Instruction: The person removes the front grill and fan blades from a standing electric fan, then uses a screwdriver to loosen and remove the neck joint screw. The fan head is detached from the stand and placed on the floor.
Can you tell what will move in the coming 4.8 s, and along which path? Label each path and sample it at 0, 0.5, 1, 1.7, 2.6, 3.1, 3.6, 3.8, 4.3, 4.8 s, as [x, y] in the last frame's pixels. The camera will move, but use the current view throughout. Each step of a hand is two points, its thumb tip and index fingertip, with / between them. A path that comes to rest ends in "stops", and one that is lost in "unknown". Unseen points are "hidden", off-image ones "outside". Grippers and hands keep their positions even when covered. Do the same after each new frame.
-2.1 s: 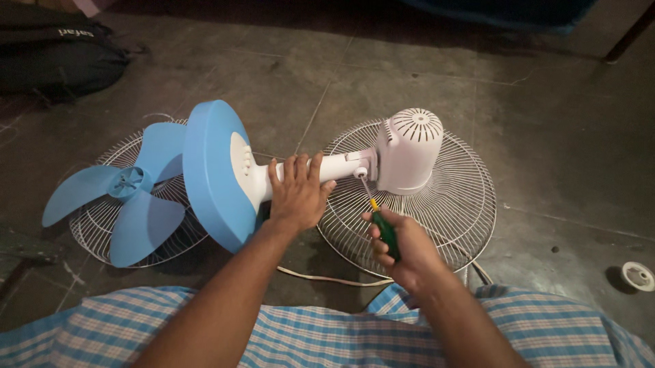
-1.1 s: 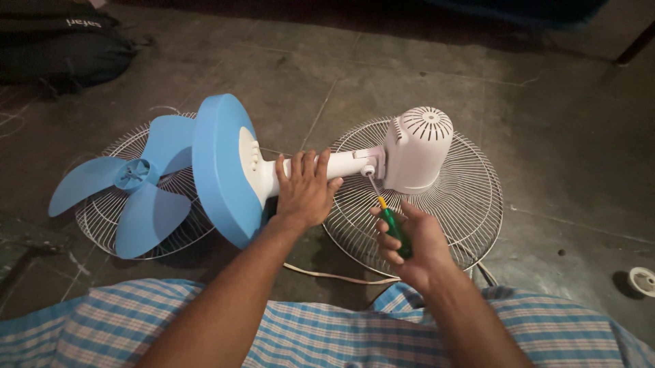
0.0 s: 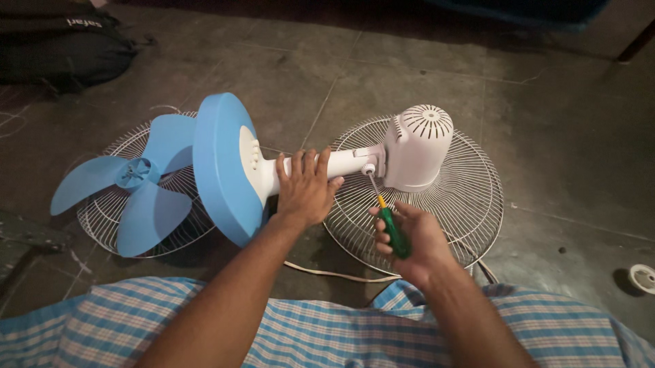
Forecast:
right hand: [398, 204]/[375, 212] [385, 208]/[378, 217] [381, 210]/[378, 218] [382, 207]/[381, 212] [390, 206]/[373, 220] [377, 214]/[385, 224] [390, 206]/[372, 212] [384, 208]/[375, 217] stops

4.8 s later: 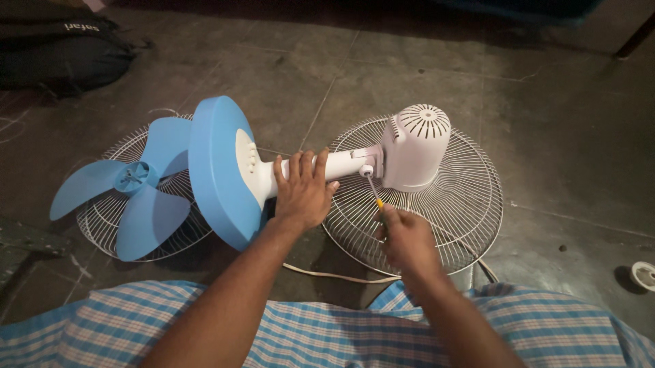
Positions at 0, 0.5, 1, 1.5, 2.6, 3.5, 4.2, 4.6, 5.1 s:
right hand: [388, 209]/[377, 221] [376, 216]/[389, 212] [383, 208]/[367, 215] [375, 217]/[385, 211] [374, 216]/[384, 219] [377, 213]/[386, 219] [390, 210]/[374, 213] [377, 215]/[386, 215] [388, 203]/[372, 214]

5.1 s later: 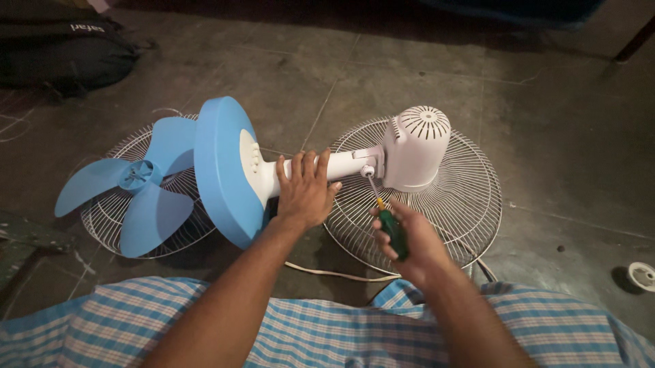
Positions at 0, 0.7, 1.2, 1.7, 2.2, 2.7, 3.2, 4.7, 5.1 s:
green-handled screwdriver: [386, 216] [386, 211] [389, 213] [388, 214] [385, 216] [384, 209] [386, 216] [386, 180] [372, 201]
left hand: [338, 186]/[325, 149] [339, 186]/[325, 150] [338, 186]/[325, 149] [339, 186]/[325, 149] [337, 186]/[324, 149] [339, 187]/[324, 150] [339, 188]/[325, 151] [369, 153]/[355, 142] [370, 153]/[358, 149]
right hand: [391, 203]/[375, 214] [378, 214]/[387, 215] [399, 201]/[374, 208] [381, 213]/[383, 210] [396, 206]/[372, 212] [383, 209]/[378, 217] [378, 210]/[379, 221] [368, 166]/[370, 187] [369, 165]/[356, 178]

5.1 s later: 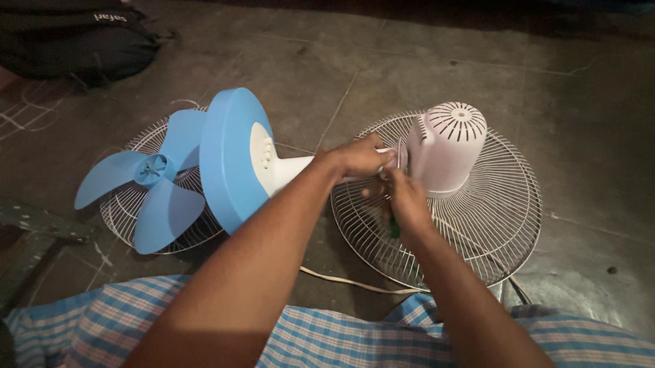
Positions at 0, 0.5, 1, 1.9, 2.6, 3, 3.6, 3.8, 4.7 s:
green-handled screwdriver: [392, 206] [394, 182] [394, 207] [400, 207] [413, 183] [521, 188] [577, 194] [603, 213] [598, 240]
left hand: [392, 154]/[379, 149] [396, 160]/[378, 144] [393, 158]/[378, 146] [389, 151]/[379, 147] [395, 164]/[381, 147] [456, 148]/[435, 118] [566, 211]/[576, 176] [586, 237]/[608, 208] [601, 267]/[585, 250]
right hand: [391, 168]/[376, 181] [381, 182]/[393, 182] [389, 175]/[379, 187] [396, 167]/[385, 184] [395, 178]/[409, 176] [522, 183]/[506, 170] [568, 213]/[569, 182] [585, 228]/[594, 208] [582, 235]/[593, 252]

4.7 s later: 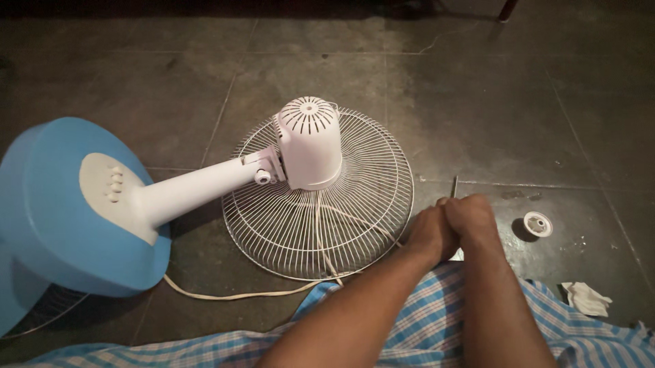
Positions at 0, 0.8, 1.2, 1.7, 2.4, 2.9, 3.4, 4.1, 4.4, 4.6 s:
green-handled screwdriver: [452, 202] [436, 216] [426, 225] stops
left hand: [458, 226]/[446, 213] [276, 210]/[247, 169] [228, 213]/[203, 171] [229, 204]/[228, 179] [264, 215]/[237, 183] [235, 211]/[210, 178] [251, 229]/[230, 183] [259, 237]/[230, 185] [274, 234]/[232, 188] [279, 243]/[233, 192]
right hand: [444, 200]/[457, 212] [383, 179]/[409, 164] [254, 194]/[264, 185] [251, 177]/[257, 179] [242, 180]/[255, 181] [255, 170]/[251, 183] [248, 183]/[251, 177] [260, 185]/[254, 191] [254, 190]/[258, 181] [247, 193]/[252, 180]

